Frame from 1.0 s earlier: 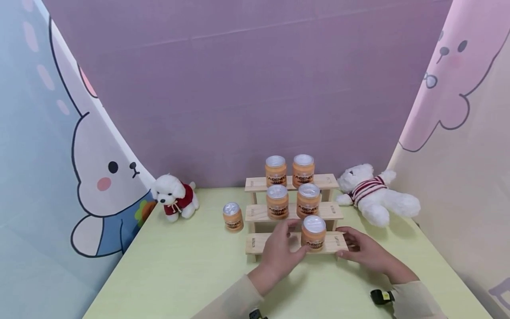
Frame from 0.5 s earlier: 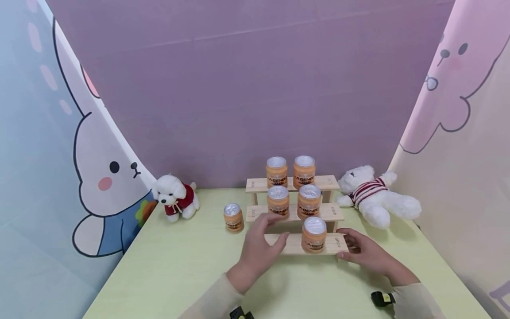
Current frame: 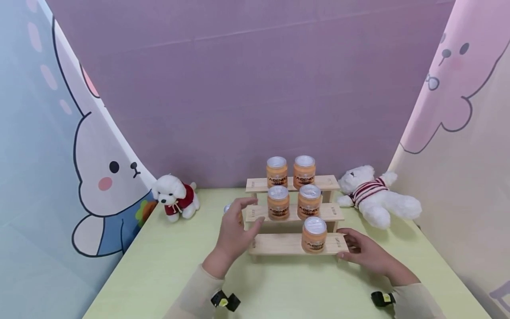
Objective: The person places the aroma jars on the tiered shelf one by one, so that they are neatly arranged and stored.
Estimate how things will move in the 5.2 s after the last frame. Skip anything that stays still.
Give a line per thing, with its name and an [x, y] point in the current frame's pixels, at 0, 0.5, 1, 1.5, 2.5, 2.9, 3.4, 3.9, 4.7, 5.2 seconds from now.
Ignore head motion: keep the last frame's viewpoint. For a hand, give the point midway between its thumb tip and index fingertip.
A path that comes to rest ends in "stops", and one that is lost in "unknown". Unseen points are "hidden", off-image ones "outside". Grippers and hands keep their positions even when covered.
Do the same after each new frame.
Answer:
orange aroma jar with silver lid: [234, 218] [234, 218] [234, 218] [234, 218] [234, 217] [234, 218] [232, 217] [228, 212] [235, 214] [247, 221]
left hand: [258, 209] [232, 199] [222, 195] [226, 203] [233, 215] [233, 215] [231, 215] [228, 209] [233, 212] [246, 218]

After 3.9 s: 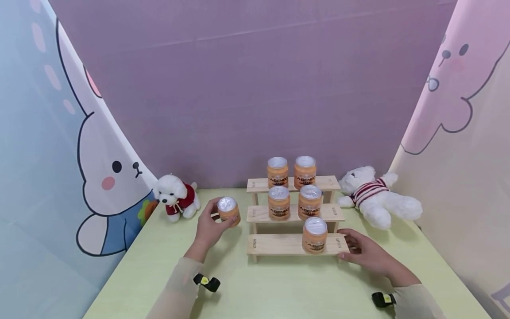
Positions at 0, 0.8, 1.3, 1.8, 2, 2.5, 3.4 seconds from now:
orange aroma jar with silver lid: [229, 212] [235, 214] [247, 221] [263, 229] [271, 231] [281, 234] [282, 235]
left hand: [229, 209] [234, 212] [246, 218] [263, 227] [271, 228] [281, 231] [282, 232]

